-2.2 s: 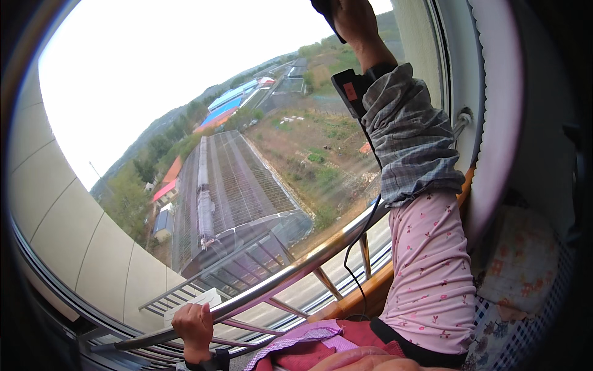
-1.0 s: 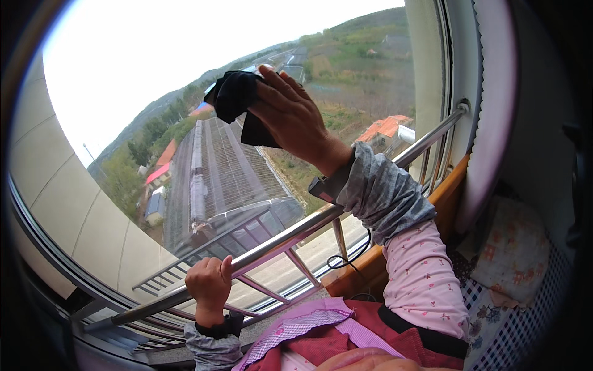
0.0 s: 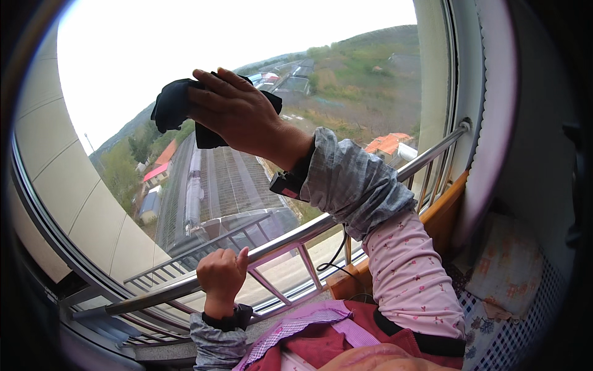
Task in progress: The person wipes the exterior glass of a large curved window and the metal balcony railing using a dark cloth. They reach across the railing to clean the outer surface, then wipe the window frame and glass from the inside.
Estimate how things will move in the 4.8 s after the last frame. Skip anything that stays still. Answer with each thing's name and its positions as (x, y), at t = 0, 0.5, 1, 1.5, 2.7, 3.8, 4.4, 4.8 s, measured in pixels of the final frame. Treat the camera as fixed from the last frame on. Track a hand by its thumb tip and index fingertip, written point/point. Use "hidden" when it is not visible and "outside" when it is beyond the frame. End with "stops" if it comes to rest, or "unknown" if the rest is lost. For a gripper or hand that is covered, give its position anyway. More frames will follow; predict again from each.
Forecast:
dark cloth with yellow patches: (190, 109) (450, 120) (469, 196) (464, 313) (295, 370) (291, 369) stops
green desk lamp: hidden hidden (395, 353) (395, 353) (403, 348) (379, 341) (379, 322) (376, 323)
left hand: (245, 249)/(231, 265) (240, 251)/(228, 266) (249, 249)/(233, 262) (263, 263)/(257, 250) outside (295, 369)/outside stops
right hand: (202, 118)/(183, 112) (448, 95)/(452, 84) unknown

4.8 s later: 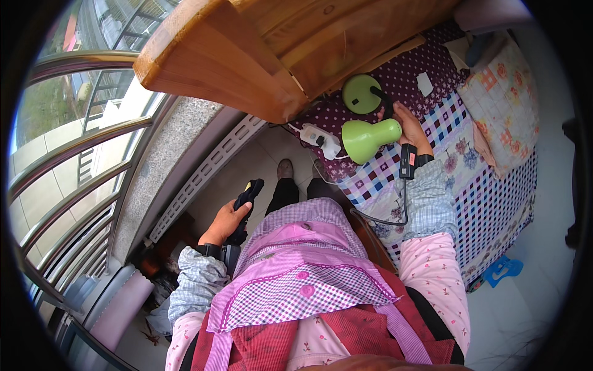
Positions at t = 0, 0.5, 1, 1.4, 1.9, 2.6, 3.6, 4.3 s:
dark cloth with yellow patches: (245, 204) (243, 202) (229, 186) (188, 216) (95, 191) hidden hidden hidden
left hand: (250, 204)/(246, 210) (246, 199)/(246, 203) (222, 199)/(233, 173) (152, 247)/(162, 204) (114, 212)/(127, 167) unknown
right hand: (394, 105)/(389, 102) (425, 119)/(422, 116) (345, 145)/(339, 119) (257, 221)/(243, 204) (104, 240)/(57, 190) unknown

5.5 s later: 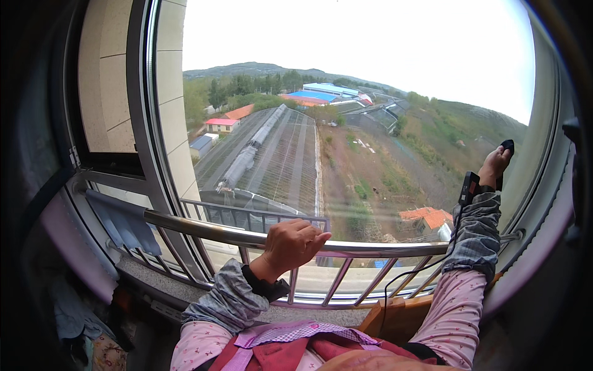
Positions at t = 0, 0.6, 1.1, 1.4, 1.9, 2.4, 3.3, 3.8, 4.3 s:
dark cloth with yellow patches: (506, 153) (307, 63) (478, 46) outside (446, 40) (478, 37) (464, 18) outside (209, 39)
left hand: (325, 234)/(314, 237) (217, 198)/(218, 208) (216, 190)/(208, 207) (212, 189)/(204, 207) (210, 191)/(204, 208) (218, 193)/(211, 209) (224, 195)/(213, 212) (227, 197)/(218, 214) (232, 201)/(222, 216)
right hand: (501, 145)/(504, 146) (280, 74)/(265, 61) (464, 34)/(468, 28) outside (418, 23)/(420, 12) (466, 27)/(468, 20) (446, 5)/outside outside (187, 62)/(171, 60)

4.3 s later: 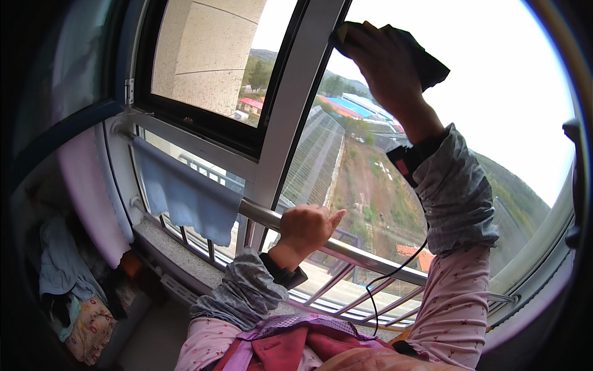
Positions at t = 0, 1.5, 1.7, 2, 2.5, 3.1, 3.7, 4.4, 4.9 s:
dark cloth with yellow patches: (398, 52) (319, 289) (310, 277) (326, 154) (412, 160) (396, 157) (333, 280) (447, 235) (414, 181)
left hand: (343, 213)/(320, 223) (339, 303)/(345, 279) (314, 249)/(326, 239) (323, 113)/(315, 92) (401, 196)/(423, 175) (389, 192)/(409, 168) (332, 250)/(344, 239) (314, 222)/(304, 218) (298, 212)/(283, 215)
right hand: (360, 57)/(343, 43) (338, 310)/(330, 301) (388, 258)/(388, 250) (386, 251)/(387, 251) (387, 250)/(387, 249) (386, 249)/(388, 249) (315, 310)/(335, 272) (441, 245)/(462, 230) (403, 201)/(410, 179)

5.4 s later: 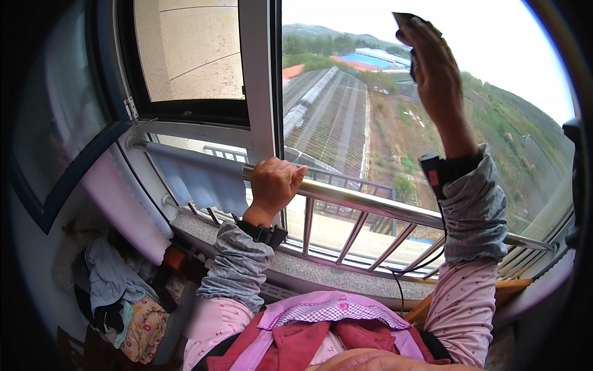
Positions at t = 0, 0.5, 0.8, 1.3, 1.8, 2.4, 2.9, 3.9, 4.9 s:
dark cloth with yellow patches: (412, 37) outside (300, 38) outside (339, 37) (324, 5) (310, 129) (403, 4) (315, 215)
left hand: (306, 167)/(292, 177) (308, 167)/(293, 179) (307, 166)/(291, 180) (307, 167)/(292, 180) (305, 168)/(293, 179) (306, 168)/(292, 181) (303, 165)/(292, 176) (304, 165)/(292, 176) (292, 201)/(323, 193)
right hand: (416, 53)/(405, 30) outside (313, 57)/(294, 49) outside (356, 52)/(335, 45) (332, 15)/outside (313, 153)/(298, 147) (407, 17)/outside (323, 234)/(316, 206)

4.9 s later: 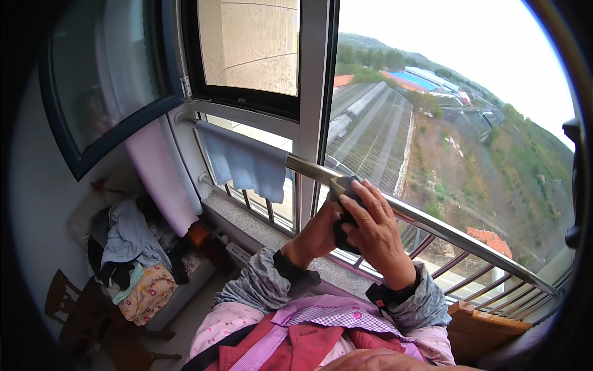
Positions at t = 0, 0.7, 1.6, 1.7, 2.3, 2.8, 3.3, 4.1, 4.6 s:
dark cloth with yellow patches: (345, 209) (376, 193) (438, 199) (440, 199) (426, 192) (413, 187) (404, 186) stops
hinged window sash: (109, 76) (109, 76) (107, 106) (107, 106) (105, 117) (136, 118) (217, 79) (242, 62) (239, 59)
left hand: (327, 193)/(355, 191) (232, 200)/(255, 194) (66, 172)/(70, 167) (67, 174)/(70, 170) (74, 186)/(81, 184) (148, 179)/(140, 177) (267, 160)/(239, 123) (319, 144)/(290, 106) (307, 142)/(288, 107)
right hand: (349, 226)/(348, 199) (377, 201)/(397, 174) (448, 188)/(455, 185) (449, 188)/(456, 185) (436, 184)/(445, 179) (423, 180)/(431, 173) (411, 178)/(419, 170) stops

